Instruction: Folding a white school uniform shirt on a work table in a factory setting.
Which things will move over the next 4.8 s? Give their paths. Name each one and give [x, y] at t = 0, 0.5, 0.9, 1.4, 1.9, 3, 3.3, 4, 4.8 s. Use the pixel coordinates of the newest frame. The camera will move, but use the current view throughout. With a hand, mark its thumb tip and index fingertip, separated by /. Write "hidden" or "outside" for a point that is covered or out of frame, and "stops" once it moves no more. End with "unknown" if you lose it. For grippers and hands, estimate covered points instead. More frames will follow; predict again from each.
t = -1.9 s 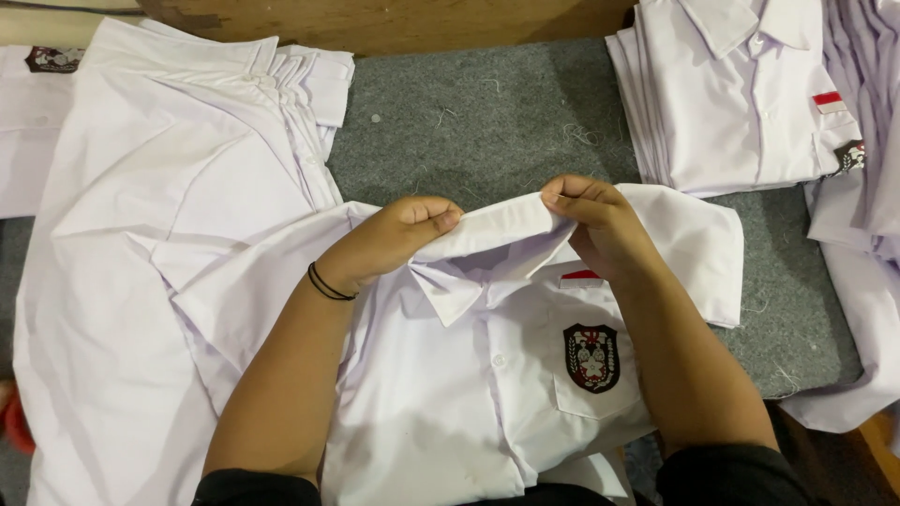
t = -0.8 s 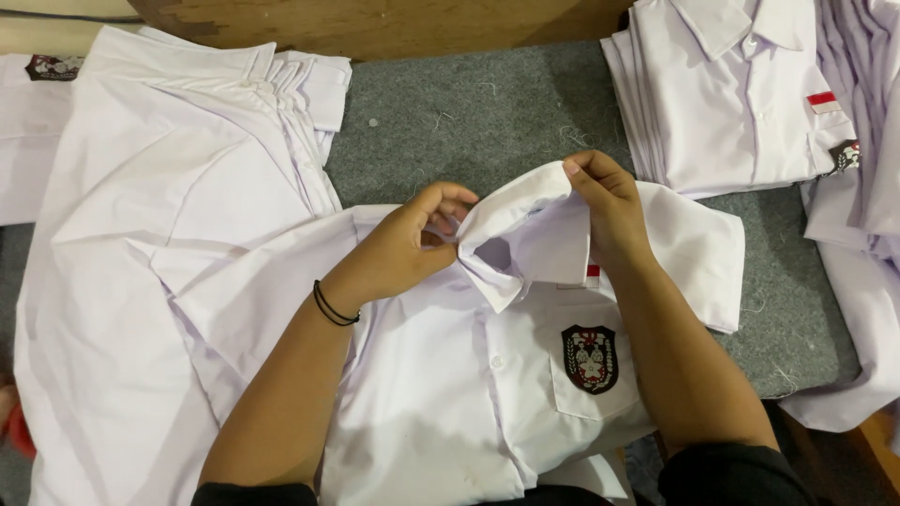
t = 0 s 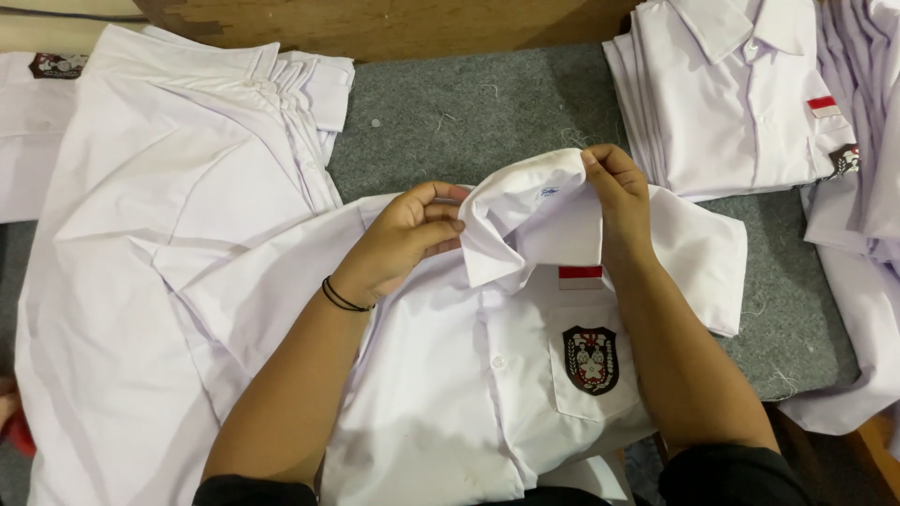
left hand: [461, 227]/[472, 198] [458, 239]/[460, 172] [480, 233]/[491, 212] [483, 259]/[497, 237] [475, 236]/[485, 209] [487, 247]/[500, 225] [506, 264]/[503, 219] [500, 264]/[493, 230] [421, 229]/[422, 200]
right hand: [586, 157]/[576, 164] [588, 157]/[584, 162] [581, 193]/[573, 211] [572, 193]/[579, 211] [574, 173]/[578, 193] [507, 252]/[504, 242] [530, 227]/[528, 224] [527, 217]/[525, 216] [535, 205]/[545, 178]

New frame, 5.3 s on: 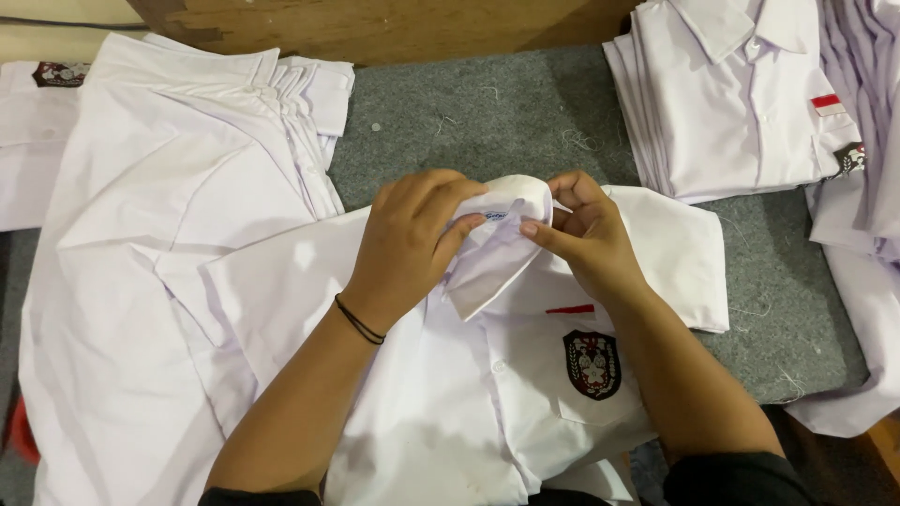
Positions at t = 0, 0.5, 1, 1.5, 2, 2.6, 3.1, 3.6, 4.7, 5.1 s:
left hand: [481, 217]/[483, 188] [442, 191]/[442, 191] [471, 210]/[485, 194] [429, 182]/[446, 189] [455, 202]/[461, 194] [461, 204]/[465, 214] [480, 226]/[479, 235] [460, 198]/[466, 208] [430, 188]/[437, 193] [450, 206]/[452, 187]
right hand: [525, 228]/[540, 197] [529, 218]/[527, 207] [522, 241]/[510, 217] [506, 254]/[493, 239] [516, 253]/[501, 241] [507, 234]/[499, 252] [502, 250]/[487, 233] [507, 273]/[495, 233] [518, 278]/[519, 280] [514, 255]/[536, 266]

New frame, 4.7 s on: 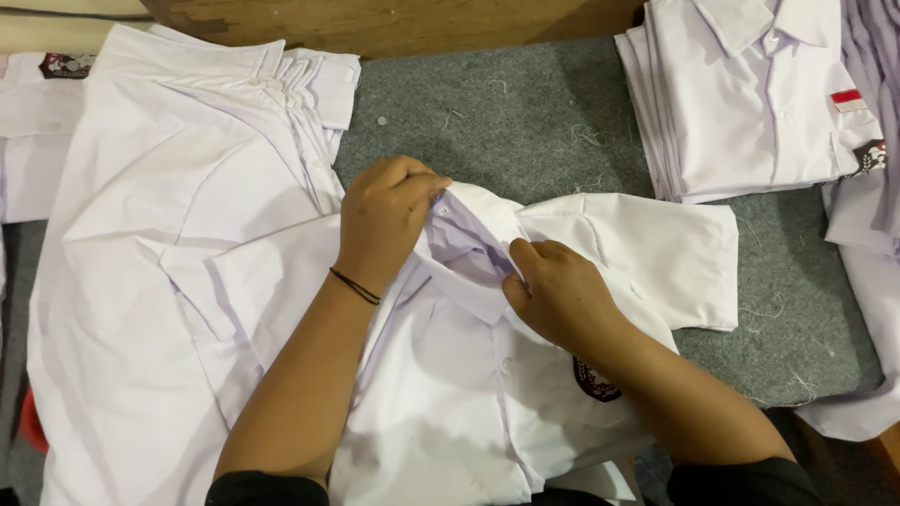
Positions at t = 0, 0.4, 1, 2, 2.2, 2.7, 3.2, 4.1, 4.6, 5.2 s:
left hand: [434, 183]/[442, 187] [455, 201]/[457, 181] [443, 204]/[456, 190] [474, 211]/[483, 222] [476, 213]/[482, 222] [504, 228]/[507, 234] [487, 219]/[492, 231] [493, 228]/[507, 236] [495, 214]/[499, 211] [478, 221]/[471, 180]
right hand: [523, 275]/[524, 276] [520, 252]/[541, 262] [560, 219]/[578, 238] [543, 208]/[540, 209] [546, 214]/[537, 215] [527, 236]/[527, 237] [536, 226]/[531, 226] [530, 235]/[524, 237] [530, 228]/[524, 232] [550, 203]/[550, 208]

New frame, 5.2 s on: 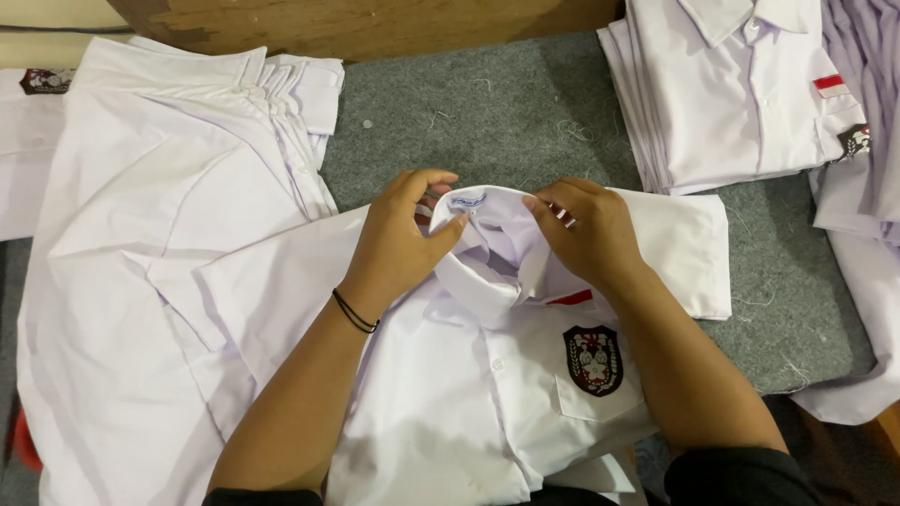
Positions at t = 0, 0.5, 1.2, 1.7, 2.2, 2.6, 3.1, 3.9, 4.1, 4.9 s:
left hand: [463, 222]/[454, 181] [451, 221]/[461, 203] [426, 210]/[448, 190] [445, 191]/[458, 194] [446, 187]/[446, 219] [453, 203]/[453, 206] [423, 181]/[431, 179] [437, 210]/[393, 216] [437, 212]/[393, 217] [414, 197]/[408, 169]
right hand: [535, 200]/[535, 206] [530, 205]/[541, 199] [542, 190]/[541, 182] [547, 179]/[532, 167] [536, 199]/[540, 194] [538, 185]/[540, 195] [525, 194]/[534, 168] [466, 259]/[484, 266] [470, 256]/[491, 269] [524, 205]/[498, 175]

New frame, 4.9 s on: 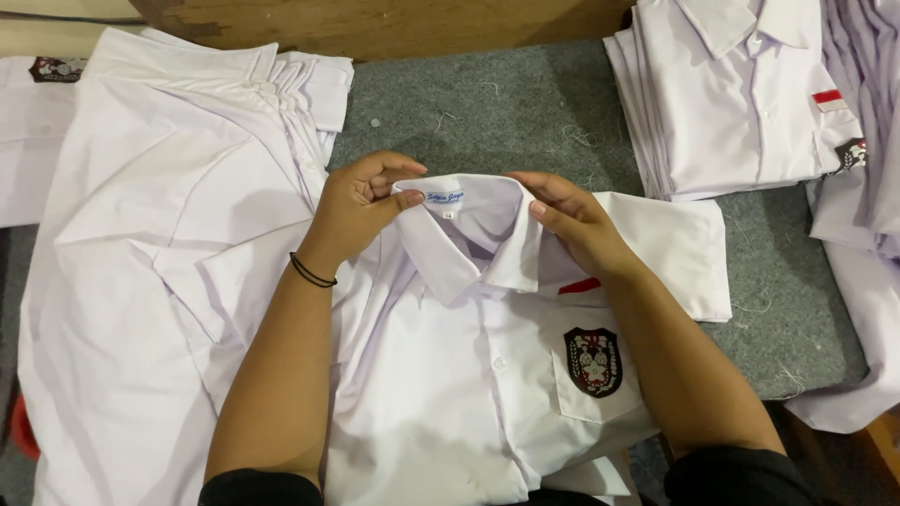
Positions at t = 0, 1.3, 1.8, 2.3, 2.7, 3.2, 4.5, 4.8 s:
left hand: [423, 195]/[419, 167] [511, 257]/[532, 237] [505, 260]/[516, 234] [482, 243]/[450, 145] [469, 217]/[441, 154] [454, 198]/[424, 150] [216, 241]/[216, 225] [470, 248]/[458, 187]
right hand: [532, 206]/[507, 177] [542, 219]/[508, 210] [537, 213]/[536, 213] [555, 192]/[557, 189] [533, 210]/[522, 177] [517, 194]/[549, 187] [653, 179]/[662, 169] [500, 251]/[505, 200]

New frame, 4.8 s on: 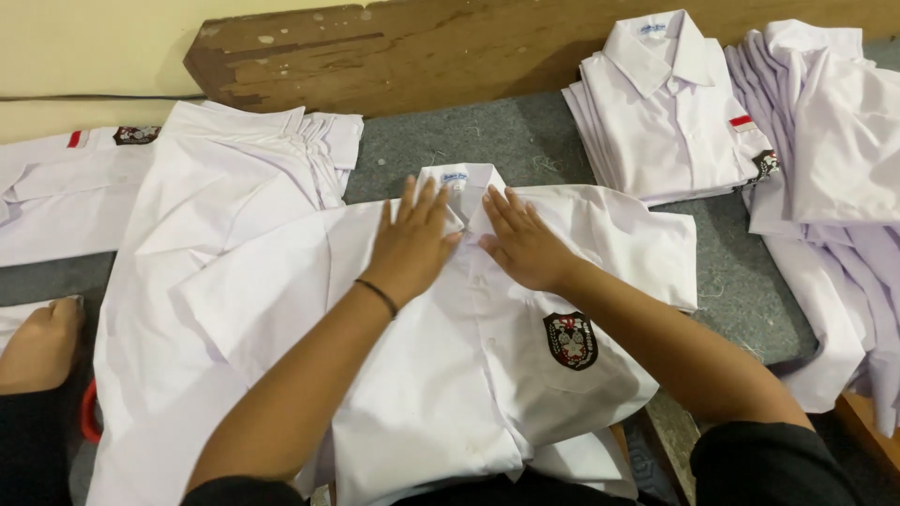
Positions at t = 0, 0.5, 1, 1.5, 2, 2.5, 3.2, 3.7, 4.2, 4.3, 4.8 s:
left hand: [456, 235]/[446, 191] [468, 226]/[442, 195] [476, 243]/[475, 214] [473, 242]/[469, 213] [472, 245]/[465, 214] [470, 243]/[465, 211] [472, 245]/[466, 214] [473, 244]/[469, 212] [476, 242]/[472, 208] [480, 239]/[470, 200] [427, 207]/[422, 179]
right hand: [482, 241]/[485, 204] [473, 240]/[465, 211] [485, 204]/[487, 168] [473, 169]/[482, 157] [469, 163]/[459, 160] [473, 170]/[467, 168] [475, 171]/[485, 165] [468, 187]/[479, 153] [474, 169]/[483, 153] [477, 168]/[484, 152] [452, 213]/[455, 178]

